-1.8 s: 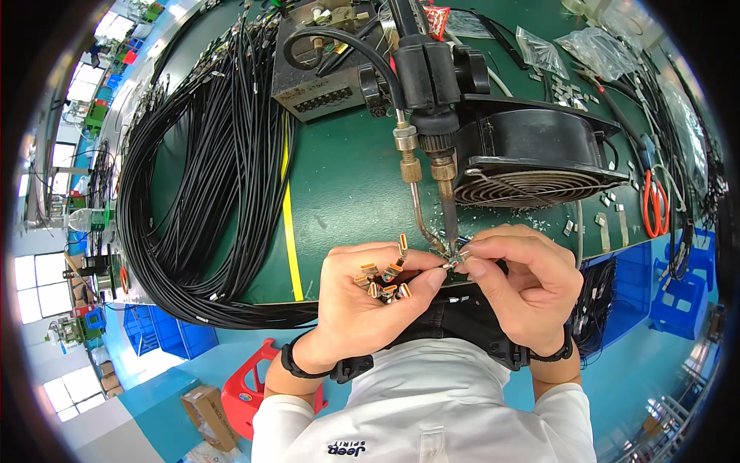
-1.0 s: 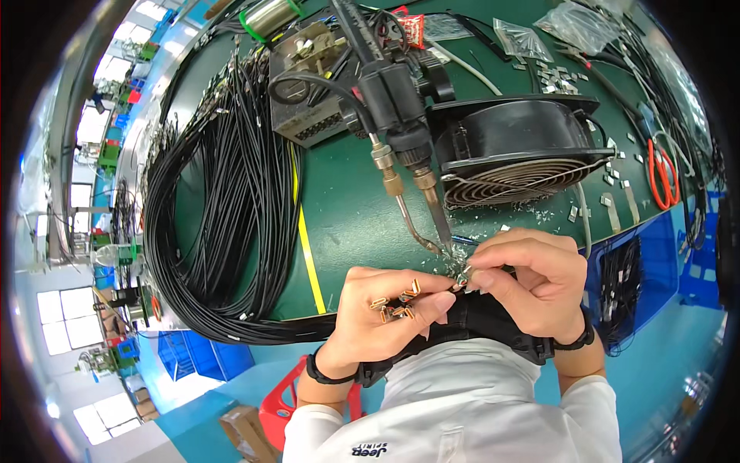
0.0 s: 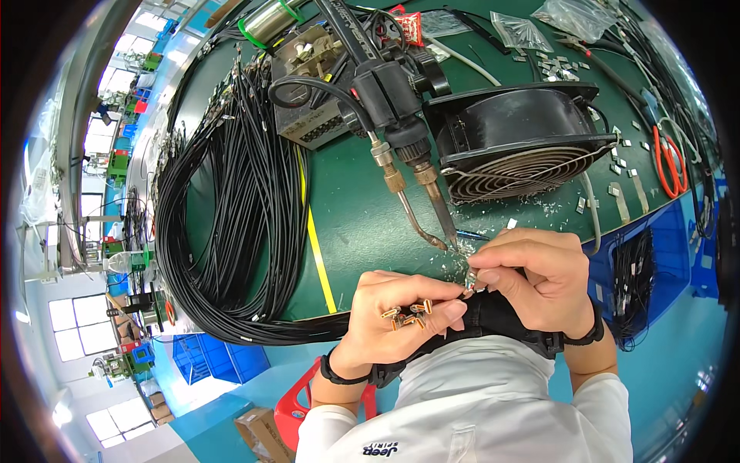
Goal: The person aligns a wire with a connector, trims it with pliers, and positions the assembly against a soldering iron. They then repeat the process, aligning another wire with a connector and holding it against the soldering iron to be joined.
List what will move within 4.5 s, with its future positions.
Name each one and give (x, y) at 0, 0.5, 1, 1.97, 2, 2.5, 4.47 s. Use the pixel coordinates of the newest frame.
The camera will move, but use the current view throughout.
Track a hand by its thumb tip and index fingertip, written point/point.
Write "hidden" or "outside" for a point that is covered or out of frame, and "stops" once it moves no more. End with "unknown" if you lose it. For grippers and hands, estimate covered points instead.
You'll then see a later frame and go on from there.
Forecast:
bunch of black cables with orange-tipped connectors: (408, 314) (424, 309) (435, 331) (430, 312) (431, 313) (432, 314) (423, 301)
silver USB connector on a cable: hidden hidden (503, 289) (485, 274) (485, 275) (484, 285) (479, 258)
left hand: (459, 305)/(463, 294) (465, 301)/(474, 283) (472, 317)/(476, 298) (457, 296)/(463, 277) (458, 297)/(463, 277) (461, 296)/(465, 289) (451, 272)/(448, 268)
right hand: (482, 269)/(478, 258) (521, 339)/(525, 304) (511, 289)/(509, 274) (500, 272)/(494, 252) (500, 273)/(494, 253) (504, 290)/(497, 278) (491, 266)/(489, 246)

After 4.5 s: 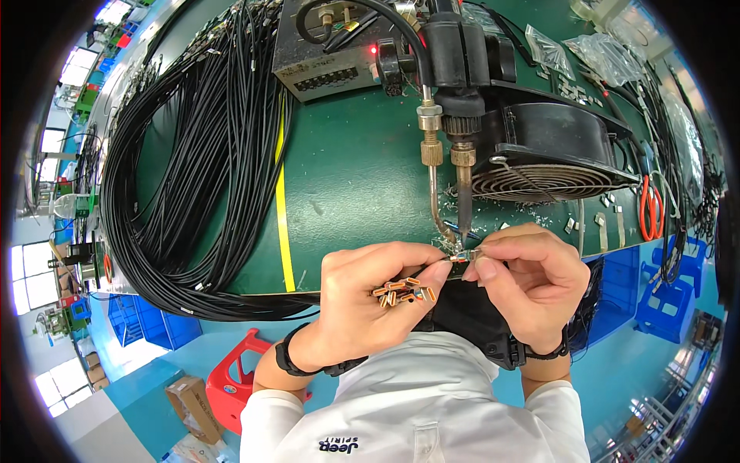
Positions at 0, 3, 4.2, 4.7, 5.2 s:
bunch of black cables with orange-tipped connectors: (401, 292) hidden (394, 306) (396, 305) (410, 342)
silver USB connector on a cable: (471, 256) (469, 249) (471, 268) (470, 271) (510, 285)
right hand: (482, 266)/(486, 246) (483, 259)/(484, 241) (484, 266)/(484, 247) (482, 269)/(487, 254) (518, 304)/(524, 294)

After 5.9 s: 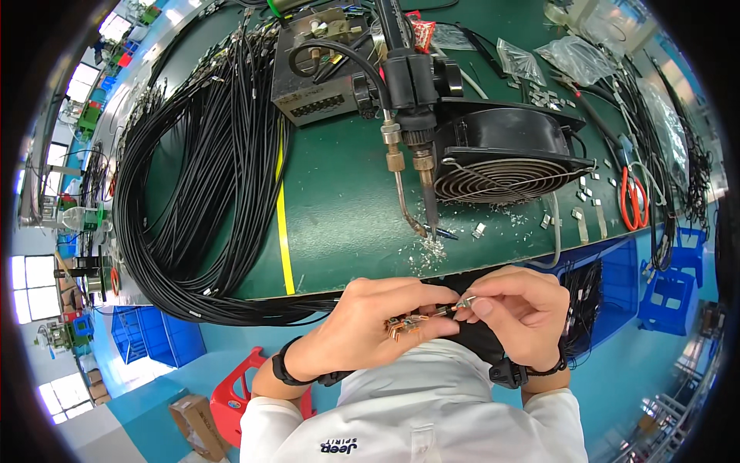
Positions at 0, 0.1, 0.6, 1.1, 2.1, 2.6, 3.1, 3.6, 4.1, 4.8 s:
bunch of black cables with orange-tipped connectors: (406, 323) (404, 322) (387, 296) (384, 297) (371, 263) (370, 261) (372, 265) (391, 292) (376, 262) (373, 266)
silver USB connector on a cable: (466, 302) (466, 297) (454, 275) (448, 275) (443, 246) (443, 249) (444, 250) (449, 272) (445, 248) (443, 248)
left hand: (444, 324)/(450, 305) (440, 317)/(447, 300) (427, 289)/(431, 279) (425, 285)/(427, 277) (421, 263)/(421, 263) (422, 262)/(419, 260) (419, 265)/(418, 263) (427, 284)/(432, 274) (421, 262)/(421, 256) (421, 260)/(421, 257)
right hand: (475, 305)/(476, 291) (474, 301)/(473, 286) (467, 281)/(467, 263) (460, 281)/(464, 264) (456, 255)/(455, 234) (455, 257)/(455, 235) (455, 256)/(455, 237) (464, 268)/(461, 254) (457, 256)/(455, 234) (455, 257)/(456, 236)

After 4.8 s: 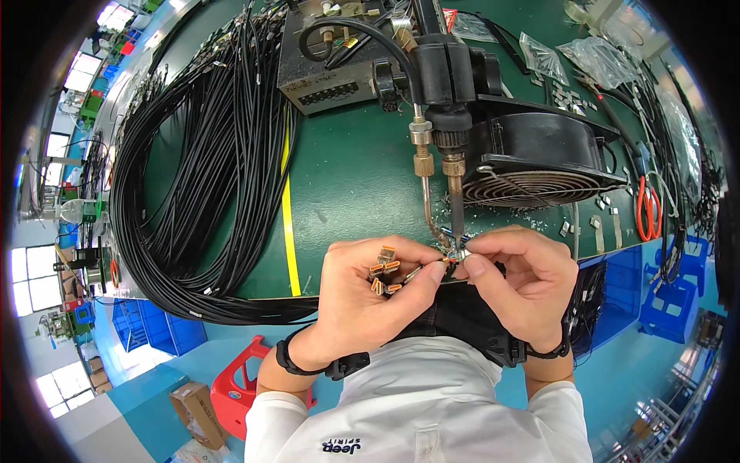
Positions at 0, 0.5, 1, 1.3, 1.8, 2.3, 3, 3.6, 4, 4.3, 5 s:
bunch of black cables with orange-tipped connectors: (385, 272) (390, 274) (393, 272) (394, 279) (397, 298) (396, 302) (395, 316) (412, 329) (405, 316) (406, 316) (413, 331)
silver USB connector on a cable: (460, 256) (461, 257) (465, 256) (465, 262) (461, 270) (466, 282) (466, 308) (466, 325) (472, 319) (465, 313) (463, 335)
left hand: (436, 268)/(437, 263) (436, 270)/(436, 266) (439, 268)/(440, 265) (438, 275)/(439, 270) (436, 279)/(438, 273) (438, 294)/(444, 281) (437, 309)/(451, 300) (437, 320)/(444, 315) (437, 309)/(444, 307) (435, 310)/(443, 307) (438, 329)/(443, 323)
right hand: (472, 266)/(474, 243) (473, 264)/(474, 245) (479, 261)/(481, 242) (477, 265)/(478, 247) (477, 276)/(479, 264) (480, 285)/(482, 267) (481, 308)/(477, 292) (479, 320)/(483, 320) (500, 297)/(504, 286) (473, 320)/(474, 304) (470, 334)/(472, 328)

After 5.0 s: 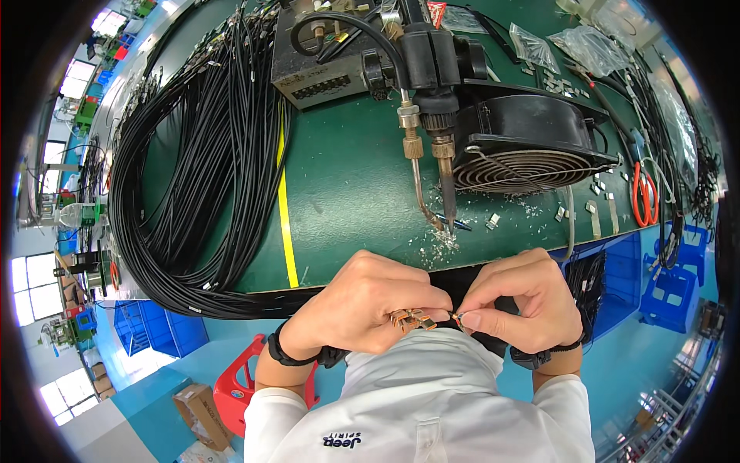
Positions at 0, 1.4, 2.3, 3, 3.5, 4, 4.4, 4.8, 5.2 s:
bunch of black cables with orange-tipped connectors: (410, 318) (394, 307) (392, 312) (396, 305) (398, 300) (395, 292) (396, 287) (389, 267) (380, 258)
silver USB connector on a cable: (460, 321) (453, 302) (451, 307) (457, 283) (459, 271) (463, 258) (461, 251) (457, 239) (458, 235)
left hand: (435, 315)/(440, 309) (429, 302)/(439, 295) (426, 308)/(434, 303) (429, 288)/(432, 282) (429, 285)/(433, 277) (428, 277)/(434, 270) (432, 269)/(434, 262) (430, 259)/(435, 253) (431, 253)/(436, 249)
right hand: (467, 320)/(470, 313) (457, 310)/(458, 299) (458, 313)/(465, 310) (474, 284)/(481, 257) (468, 279)/(467, 259) (471, 269)/(469, 247) (471, 259)/(470, 239) (472, 246)/(470, 226) (468, 241)/(467, 221)

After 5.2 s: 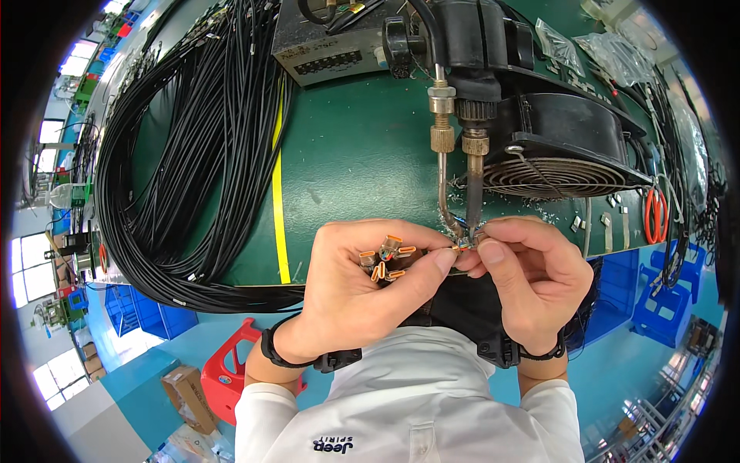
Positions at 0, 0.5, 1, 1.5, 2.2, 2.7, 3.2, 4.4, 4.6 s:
bunch of black cables with orange-tipped connectors: (385, 259) (364, 328) (322, 330) (325, 330) (330, 329) (332, 317) (341, 314) (391, 296) (388, 298)
silver USB connector on a cable: (474, 241) (464, 323) (429, 325) (432, 325) (435, 325) (437, 310) (444, 307) (478, 279) (474, 275)
left hand: (443, 258)/(448, 254) (428, 322)/(437, 310) (392, 334)/(397, 318) unknown
right hand: (484, 247)/(485, 226) (514, 255)/(524, 242) (514, 246)/(522, 235) (492, 253)/(504, 236) (487, 243)/(497, 231) (490, 230)/(497, 224) (478, 234)/(492, 225) (478, 292)/(487, 265) (484, 286)/(487, 260)

